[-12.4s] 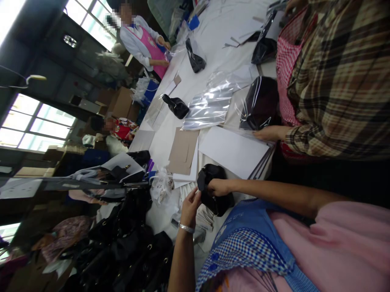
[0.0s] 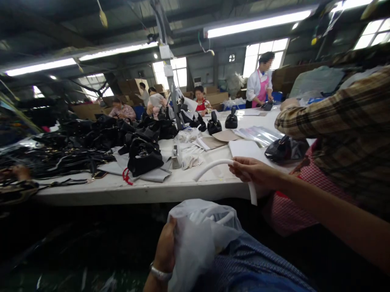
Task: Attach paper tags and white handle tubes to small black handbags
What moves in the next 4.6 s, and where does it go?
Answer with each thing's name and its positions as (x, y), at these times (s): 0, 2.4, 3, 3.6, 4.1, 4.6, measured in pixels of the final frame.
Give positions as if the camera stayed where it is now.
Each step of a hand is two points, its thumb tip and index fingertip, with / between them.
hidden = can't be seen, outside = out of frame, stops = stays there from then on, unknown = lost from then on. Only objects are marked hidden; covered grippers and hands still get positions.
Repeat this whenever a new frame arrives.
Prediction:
translucent white plastic bag: (201, 235) (191, 137) (196, 119) (204, 133) (204, 140) (206, 134)
curved white handle tube: (233, 164) (212, 137) (210, 132) stops
bunch of white handle tubes: hidden hidden hidden (204, 130) (211, 142) (205, 128)
left hand: (176, 215)/(181, 215) (167, 127)/(171, 129) (180, 112)/(183, 116) (201, 138)/(203, 143) (205, 152)/(213, 143) (207, 136)/(209, 135)
right hand: (234, 165)/(232, 169) (212, 138)/(211, 139) (213, 113)/(207, 115) (222, 124)/(220, 125) (221, 125)/(218, 126) (227, 126)/(223, 127)

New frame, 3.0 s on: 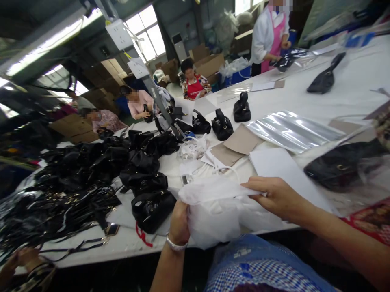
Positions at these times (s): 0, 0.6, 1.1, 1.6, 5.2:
translucent white plastic bag: (222, 211) (238, 221) (239, 226) (244, 226) (224, 222)
bunch of white handle tubes: hidden (240, 224) (250, 227) (243, 228) (194, 170)
left hand: (189, 192)/(193, 185) (242, 250)/(244, 249) (243, 239)/(249, 217) (248, 233)/(247, 224) unknown
right hand: (251, 192)/(239, 193) (269, 203)/(260, 196) (268, 209)/(258, 201) (279, 210)/(268, 203) (251, 210)/(245, 204)

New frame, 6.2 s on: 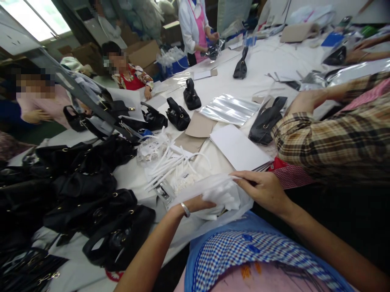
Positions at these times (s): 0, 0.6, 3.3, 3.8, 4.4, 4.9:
translucent white plastic bag: (214, 203) (213, 198) (207, 194) (246, 216) (283, 230) (234, 216)
bunch of white handle tubes: hidden (218, 198) (158, 159) stops
right hand: (236, 179)/(230, 176) (235, 174)/(228, 171) (219, 175)/(218, 172) unknown

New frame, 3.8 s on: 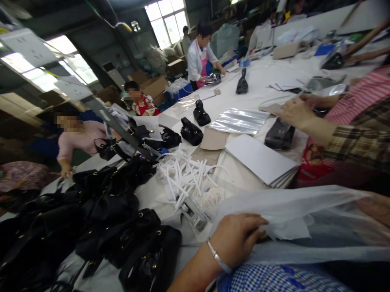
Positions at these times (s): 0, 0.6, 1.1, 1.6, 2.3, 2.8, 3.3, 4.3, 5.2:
translucent white plastic bag: (299, 223) (342, 246) (270, 236) hidden hidden hidden hidden hidden hidden
small black handbag: (191, 134) (191, 134) (191, 134) (191, 134) (191, 134) (191, 134) (190, 129) (241, 186) (233, 199)
left hand: (266, 236)/(274, 224) (303, 270)/(317, 274) (279, 266)/(286, 258) (259, 253)/(263, 241) (160, 253)/(157, 246) unknown

